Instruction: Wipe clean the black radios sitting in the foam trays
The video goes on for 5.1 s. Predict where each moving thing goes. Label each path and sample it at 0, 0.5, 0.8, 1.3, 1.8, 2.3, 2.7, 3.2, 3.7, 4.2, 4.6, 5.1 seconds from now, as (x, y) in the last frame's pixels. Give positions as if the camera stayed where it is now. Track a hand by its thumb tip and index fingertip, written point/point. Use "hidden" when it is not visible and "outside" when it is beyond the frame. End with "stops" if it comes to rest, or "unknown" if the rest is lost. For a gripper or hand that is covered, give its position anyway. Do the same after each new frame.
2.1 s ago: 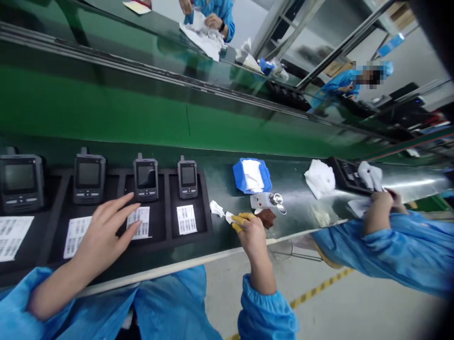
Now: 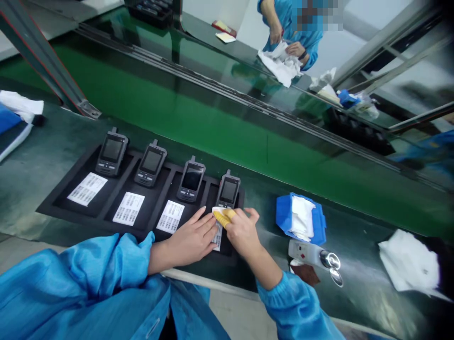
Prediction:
small white wiping cloth: (217, 212) (192, 173) (186, 180) (193, 172) (189, 202) (187, 187) (172, 208) (159, 166) (149, 172) (157, 159) (157, 186) (160, 177)
left hand: (217, 244)/(219, 228) (186, 230)/(187, 211) (186, 231)/(188, 211) (185, 229)/(188, 211) (181, 227)/(187, 213) (148, 222)/(156, 219) (125, 208)/(134, 203) (135, 209)/(144, 197) stops
right hand: (230, 217)/(220, 218) (200, 184)/(194, 187) (195, 187)/(189, 190) (201, 182)/(195, 186) (200, 214)/(191, 216) (198, 194)/(191, 200) (187, 212)/(178, 214) (166, 179)/(160, 180) (157, 178)/(153, 183) (168, 166)/(164, 173) (166, 197)/(159, 200) (168, 189)/(159, 187)

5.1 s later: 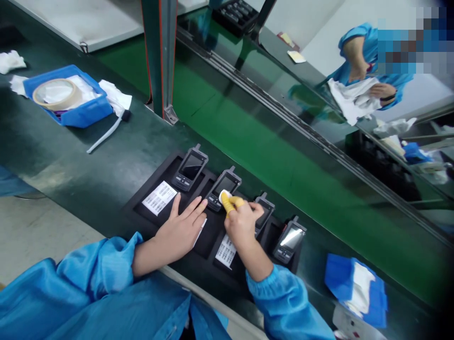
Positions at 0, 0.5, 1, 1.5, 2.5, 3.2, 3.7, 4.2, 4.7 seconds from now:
small white wiping cloth: (224, 195) (220, 183) (204, 162) (193, 158) (197, 161) (189, 164) (198, 166) (206, 204) (338, 299)
left hand: (201, 226)/(207, 217) (179, 220)/(189, 217) (164, 207)/(178, 200) (166, 209)/(178, 199) (165, 208)/(176, 202) (147, 203)/(158, 192) (146, 202)/(157, 193) (147, 201)/(157, 192) (160, 206)/(166, 201)
right hand: (232, 212)/(221, 206) (230, 196)/(220, 197) (215, 176)/(205, 174) (202, 172)/(195, 174) (208, 170)/(202, 176) (198, 181)/(189, 178) (205, 182)/(196, 179) (220, 224)/(208, 219) (341, 317)/(336, 307)

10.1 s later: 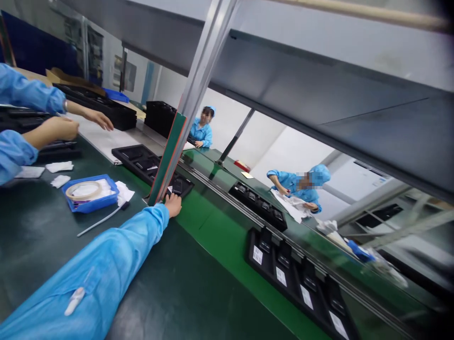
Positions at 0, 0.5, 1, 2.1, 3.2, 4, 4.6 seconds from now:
black foam tray with face-down radios: (151, 170) (179, 196) (227, 268) hidden outside stops
black radio: (175, 186) (175, 186) (175, 186) outside outside outside outside
black radio: hidden (182, 196) (182, 196) (182, 196) (192, 331) outside (184, 332)
left hand: (185, 207)/(184, 200) (210, 228)/(210, 219) outside unknown

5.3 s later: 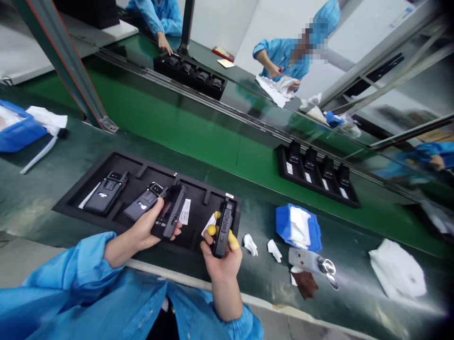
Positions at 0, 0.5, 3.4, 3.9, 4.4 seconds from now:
black radio: (223, 229) (218, 238) hidden hidden (215, 211)
black radio: (169, 212) (172, 220) hidden (35, 176) (120, 192)
left hand: (166, 201)/(181, 210) (164, 203)/(180, 223) unknown
right hand: (229, 231)/(220, 221) (221, 236)/(214, 229) unknown

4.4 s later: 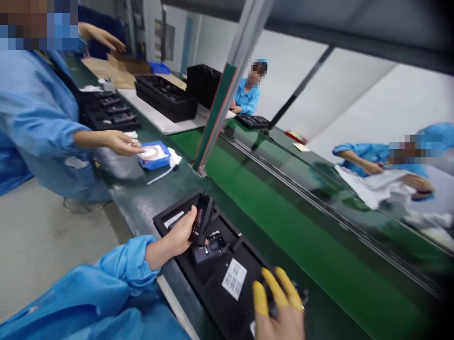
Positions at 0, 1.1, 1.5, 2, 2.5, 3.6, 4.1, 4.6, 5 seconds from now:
black radio: (202, 220) (232, 262) (235, 269) (237, 271) (242, 276) (256, 291) (265, 312) (254, 291) (254, 293)
left hand: (195, 207)/(206, 215) (230, 242)/(240, 251) (233, 246)/(241, 258) (238, 249)/(244, 261) (243, 253)/(248, 268) (259, 267)/(259, 280) (275, 298)/(276, 303) (256, 263)/(257, 291) (258, 269)/(258, 290)
right hand: (253, 287)/(257, 272) (244, 289)/(245, 277) (246, 282)/(249, 283) (248, 287)/(262, 278) (248, 290)/(255, 268) (251, 313)/(263, 269) (251, 336)/(267, 291) (246, 320)/(261, 269) (247, 315)/(261, 270)

